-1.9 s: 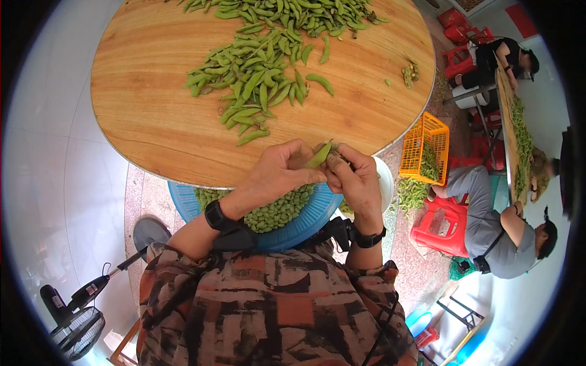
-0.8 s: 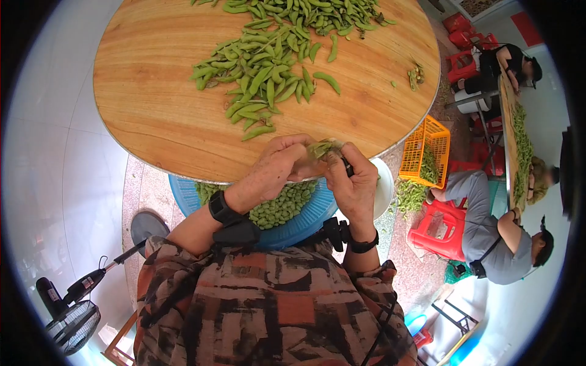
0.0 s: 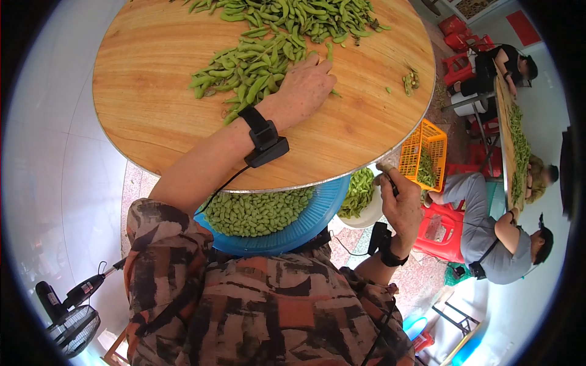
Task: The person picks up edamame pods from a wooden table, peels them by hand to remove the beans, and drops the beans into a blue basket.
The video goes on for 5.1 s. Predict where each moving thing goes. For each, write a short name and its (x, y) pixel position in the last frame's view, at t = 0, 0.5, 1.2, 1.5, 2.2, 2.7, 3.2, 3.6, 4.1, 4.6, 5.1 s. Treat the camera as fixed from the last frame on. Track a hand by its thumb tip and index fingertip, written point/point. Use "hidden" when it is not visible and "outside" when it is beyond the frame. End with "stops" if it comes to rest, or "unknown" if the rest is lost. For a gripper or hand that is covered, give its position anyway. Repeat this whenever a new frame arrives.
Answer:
green edamame pod: (333, 91) (331, 145) (320, 159) (316, 159) (323, 157) (321, 159) (324, 170) (327, 165) hidden hidden hidden
green edamame pod: (254, 140) (254, 140) (254, 140) (254, 140) (254, 140) (254, 140) (254, 140) (254, 140) (263, 137) (306, 155) (315, 167)
small black-handled blade: (392, 185) (358, 163) (344, 175) (341, 177) (341, 179) (347, 179) (353, 179) (346, 171) (403, 190) (331, 169) (334, 168)
left hand: (318, 90)/(324, 84) (314, 152)/(315, 148) (308, 169)/(308, 165) (308, 161)/(313, 171) (313, 155)/(323, 159) (310, 162)/(314, 174) (313, 170)/(305, 175) (315, 179)/(310, 186) (257, 151)/(259, 137) (297, 161)/(294, 160) (299, 164)/(300, 176)
right hand: (382, 180)/(382, 166) (343, 153)/(335, 140) (326, 168)/(322, 173) (323, 171)/(320, 170) (328, 168)/(329, 156) (334, 162)/(326, 157) (335, 172)/(336, 160) (331, 173)/(326, 161) (399, 186)/(399, 177) (315, 163)/(305, 153) (325, 165)/(316, 164)

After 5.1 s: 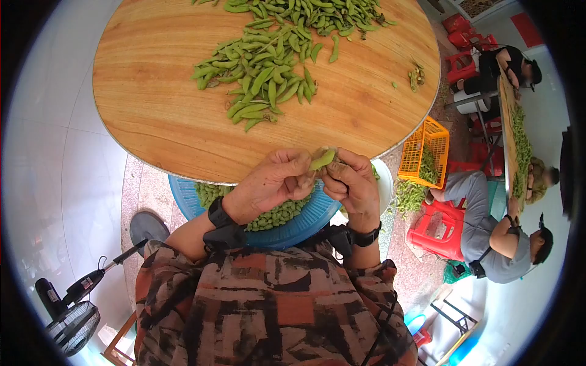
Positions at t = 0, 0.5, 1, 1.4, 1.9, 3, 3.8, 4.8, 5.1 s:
green edamame pod: (322, 160) (325, 150) (316, 147) (314, 150) (318, 155) hidden hidden hidden hidden
green edamame pod: hidden hidden hidden hidden hidden (261, 114) (315, 147) stops
small black-handled blade: (341, 162) (344, 171) (346, 165) (343, 168) (346, 165) (383, 172) (332, 156) (330, 171) (330, 171)
left hand: (305, 157)/(306, 170) (316, 154)/(318, 144) (302, 138)/(316, 135) (303, 142)/(314, 145) (309, 152)/(318, 149) (254, 118)/(258, 107) (300, 146)/(299, 153) (300, 152)/(309, 153) (304, 146)/(318, 143)
right hand: (332, 159)/(322, 157) (331, 165)/(327, 154) (331, 157)/(340, 142) (322, 161)/(329, 143) (328, 160)/(328, 142) (372, 164)/(373, 155) (322, 153)/(312, 154) (318, 163)/(314, 161) (321, 161)/(321, 156)

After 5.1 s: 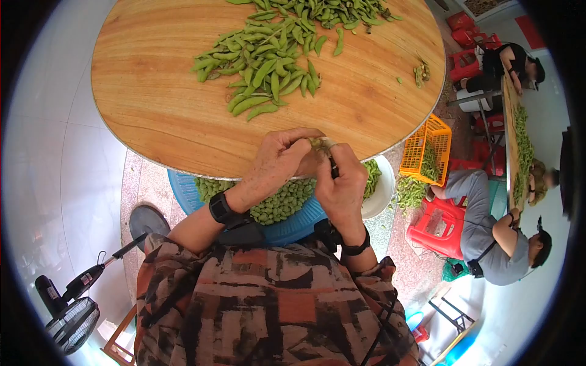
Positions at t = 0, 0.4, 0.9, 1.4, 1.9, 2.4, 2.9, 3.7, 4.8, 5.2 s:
green edamame pod: (318, 144) (318, 141) (387, 145) hidden hidden hidden hidden hidden hidden hidden
green edamame pod: (262, 110) (262, 110) (262, 110) (262, 110) (265, 112) (310, 151) (315, 150) (316, 147) (315, 147) (326, 154)
small black-handled blade: (333, 167) (340, 163) (389, 171) (418, 176) (413, 167) (340, 166) (343, 163) (342, 168) (348, 161) (346, 159)
left hand: (307, 141)/(321, 138) (305, 142)/(325, 134) (273, 108)/(327, 128) (287, 130)/(338, 165) (253, 115)/(259, 103) (298, 156)/(302, 153) (297, 153)/(301, 149) (313, 159)/(310, 163) (313, 151)/(310, 151) (316, 149)/(314, 161)
right hand: (324, 157)/(324, 151) (327, 153)/(326, 143) (393, 148)/(387, 141) (416, 173)/(419, 164) (410, 159)/(410, 148) (322, 160)/(314, 146) (325, 159)/(315, 149) (329, 159)/(324, 144) (330, 154)/(322, 141) (335, 157)/(324, 147)

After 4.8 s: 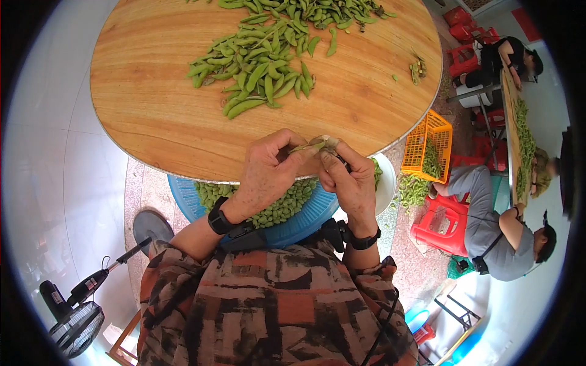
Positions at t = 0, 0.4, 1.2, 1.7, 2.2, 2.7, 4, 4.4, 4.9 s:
green edamame pod: (309, 148) (320, 155) (314, 155) (306, 165) (305, 158) (321, 158) hidden hidden hidden
edamame pods on a stem: hidden hidden hidden hidden hidden hidden (299, 121) (309, 128) (312, 144)
small black-handled blade: (342, 161) (341, 159) (345, 162) (338, 161) (328, 176) (359, 157) (329, 140) (332, 144) (335, 152)
left hand: (308, 152)/(304, 152) (310, 150)/(308, 162) (297, 163)/(306, 150) (307, 157)/(300, 167) (308, 159)/(311, 168) (302, 160)/(323, 157) (289, 131)/(294, 127) (293, 140)/(293, 141) (291, 138)/(293, 149)
right hand: (325, 155)/(316, 142) (329, 158)/(318, 148) (322, 153)/(317, 144) (317, 156)/(310, 148) (315, 162)/(311, 147) (338, 152)/(332, 140) (319, 137)/(306, 137) (318, 138)/(307, 143) (323, 144)/(311, 145)

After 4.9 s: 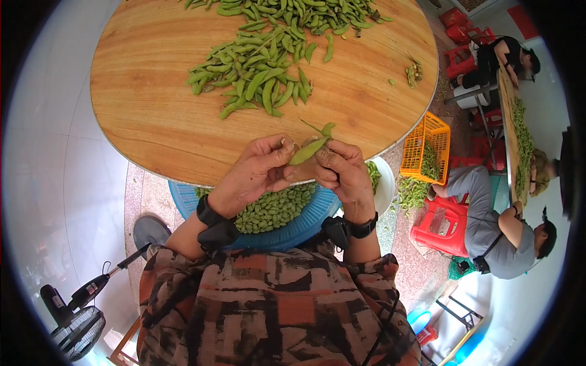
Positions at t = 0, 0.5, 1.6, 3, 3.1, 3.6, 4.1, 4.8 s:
edamame pods on a stem: (310, 149) (316, 145) (323, 171) (320, 158) (318, 159) (308, 153) (310, 151) (310, 169)
small black-handled blade: (333, 157) (335, 164) hidden hidden hidden (331, 172) (337, 165) (351, 182)
left hand: (289, 144)/(292, 154) (305, 154)/(298, 146) (309, 170)/(310, 174) (308, 156)/(305, 150) (304, 155)/(302, 150) (288, 160)/(295, 149) (291, 167)/(306, 147) (309, 177)/(309, 177)
right hand: (321, 149)/(309, 150) (318, 157)/(313, 159) (325, 191)/(325, 188) (328, 159)/(315, 153) (327, 158)/(315, 155) (312, 168)/(314, 174) (320, 162)/(322, 163) (331, 176)/(326, 161)

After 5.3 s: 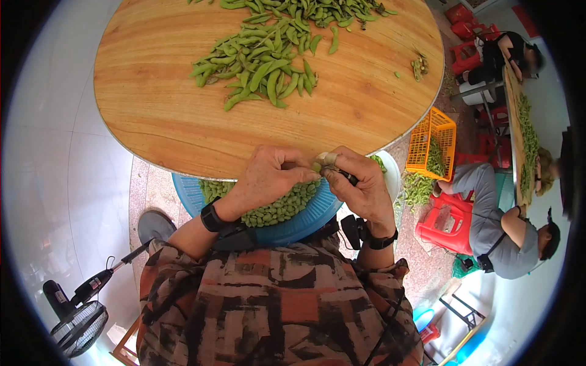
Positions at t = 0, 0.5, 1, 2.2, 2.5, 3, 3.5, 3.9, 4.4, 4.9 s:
edamame pods on a stem: (316, 168) (317, 175) (317, 181) hidden hidden hidden hidden hidden hidden hidden
green edamame pod: hidden hidden hidden (303, 113) (309, 123) (311, 137) (321, 139) (316, 136) (312, 150) (313, 141)
small black-handled blade: (347, 177) (345, 178) (347, 177) (338, 136) (338, 138) (335, 154) (350, 144) (345, 150) (344, 154) (336, 162)
left hand: (314, 173)/(311, 171) (324, 168)/(322, 178) (297, 180)/(317, 171) (293, 133)/(295, 129) (295, 134)/(295, 124) (310, 142)/(307, 131) (302, 145)/(304, 136) (301, 148)/(300, 142) (314, 160)/(312, 160) (305, 144)/(308, 157)
right hand: (329, 175)/(319, 160) (329, 176)/(321, 165) (333, 173)/(326, 162) (320, 127)/(308, 124) (318, 133)/(307, 131) (321, 145)/(315, 139) (337, 137)/(322, 134) (328, 147)/(313, 138) (327, 149)/(314, 143) (322, 155)/(319, 145)

